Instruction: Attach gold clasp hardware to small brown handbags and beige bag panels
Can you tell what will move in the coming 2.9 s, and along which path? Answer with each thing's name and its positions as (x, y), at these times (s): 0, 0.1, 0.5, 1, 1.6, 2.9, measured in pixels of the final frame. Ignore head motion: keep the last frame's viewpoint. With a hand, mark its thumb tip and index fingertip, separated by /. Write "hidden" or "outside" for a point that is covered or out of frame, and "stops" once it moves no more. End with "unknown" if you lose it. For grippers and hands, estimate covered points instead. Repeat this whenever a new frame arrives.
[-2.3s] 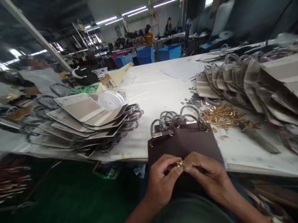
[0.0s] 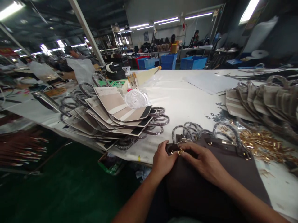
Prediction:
brown handbag panel with beige lining: (193, 185) (193, 183) (200, 174) (202, 175) (206, 177) (210, 175)
small gold clasp: (181, 152) (182, 150) (199, 145) (197, 144) (198, 146) (201, 148)
left hand: (176, 151)/(169, 140) (177, 147)/(167, 137) (177, 142)/(179, 140) (179, 144)/(192, 147) (184, 144)/(188, 139) (184, 143)/(187, 140)
right hand: (182, 152)/(179, 151) (185, 152)/(181, 149) (200, 148)/(196, 143) (201, 147)/(194, 143) (203, 150)/(194, 147) (204, 150)/(198, 148)

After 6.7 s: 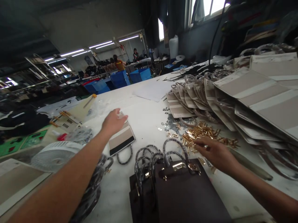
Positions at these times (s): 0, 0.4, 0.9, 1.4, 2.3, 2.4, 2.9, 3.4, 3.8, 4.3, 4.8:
brown handbag panel with beige lining: (149, 203) (149, 203) outside outside hidden hidden hidden hidden hidden hidden outside
left hand: (128, 114)/(121, 110) (161, 191)/(152, 174) (168, 184)/(168, 175) (143, 213)/(143, 203) outside outside outside outside outside outside outside/(133, 205)
right hand: (196, 146)/(193, 144) (176, 137)/(176, 137) (203, 149)/(199, 146) (186, 146)/(183, 143) outside outside outside outside outside outside outside

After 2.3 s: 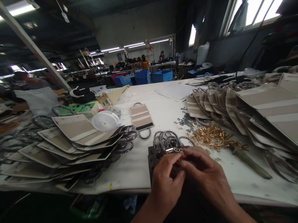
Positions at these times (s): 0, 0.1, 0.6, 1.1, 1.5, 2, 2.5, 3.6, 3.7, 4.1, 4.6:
brown handbag panel with beige lining: (179, 180) (179, 180) (179, 180) (179, 180) (179, 180) (179, 180) (176, 185) (179, 181) (178, 181) (179, 180) (179, 177)
small gold clasp: (179, 162) (180, 173) (182, 180) (185, 182) (187, 185) (189, 187) (173, 162) (179, 154) stops
left hand: (180, 169)/(183, 157) (181, 173)/(186, 166) (182, 184)/(186, 172) (188, 188)/(185, 179) (188, 190)/(188, 180) (191, 193)/(191, 183) (164, 168)/(155, 151) (158, 152)/(173, 155) (158, 151)/(173, 155) (161, 151)/(174, 153) (161, 150)/(174, 152)
right hand: (184, 163)/(185, 154) (184, 173)/(186, 165) (188, 181)/(188, 186) (189, 185)/(192, 190) (193, 186)/(193, 185) (194, 184)/(193, 191) (174, 162)/(173, 163) (183, 156)/(177, 152) (182, 156)/(177, 153) (182, 155)/(178, 154) (180, 154)/(175, 151)

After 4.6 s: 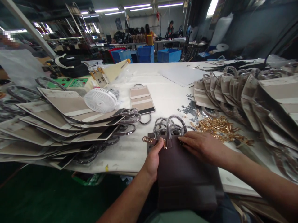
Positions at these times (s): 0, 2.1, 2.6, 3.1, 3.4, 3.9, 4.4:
brown handbag panel with beige lining: (184, 172) (183, 174) (183, 175) (182, 175) (182, 176) (185, 182) (185, 185)
small gold clasp: (182, 143) (181, 146) (180, 147) (180, 148) (178, 149) (187, 154) (186, 157)
left hand: (163, 138)/(177, 141) (162, 141)/(173, 143) (162, 142)/(173, 144) (162, 144)/(173, 147) (162, 144)/(172, 146) (173, 157)/(175, 158) (173, 161)/(176, 158)
right hand: (185, 145)/(178, 141) (181, 147)/(179, 147) (179, 149)/(178, 149) (180, 149)/(178, 147) (180, 150)/(178, 151) (188, 151)/(181, 143) (188, 159)/(176, 145)

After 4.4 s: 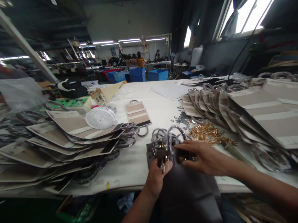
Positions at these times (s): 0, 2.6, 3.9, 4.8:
brown handbag panel with beige lining: (185, 186) (141, 110) stops
right hand: (184, 160)/(173, 150) (175, 123)/(175, 121) (199, 178)/(195, 179) (191, 176)/(191, 180)

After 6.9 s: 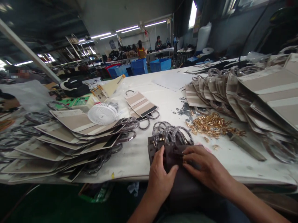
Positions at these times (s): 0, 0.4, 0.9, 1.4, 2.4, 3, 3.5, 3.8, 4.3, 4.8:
brown handbag panel with gold strap plates: (185, 177) (195, 167) (187, 174) (187, 176) (191, 174) (190, 174) (190, 171) stops
small gold clasp: (184, 161) (187, 196) (193, 158) (186, 155) (194, 154) (193, 153) (192, 151) (190, 150) stops
left hand: (173, 166)/(164, 147) (181, 158)/(178, 155) (170, 146)/(181, 146) (167, 145)/(177, 143) (174, 147)/(183, 149) (172, 147)/(183, 149) stops
right hand: (186, 162)/(183, 162) (189, 197)/(188, 194) (195, 160)/(193, 155) (190, 157)/(187, 153) (197, 155)/(193, 153) (195, 155)/(194, 156) (193, 154)/(192, 155) (192, 151)/(189, 148) (192, 152)/(190, 154) (191, 153)/(190, 154)

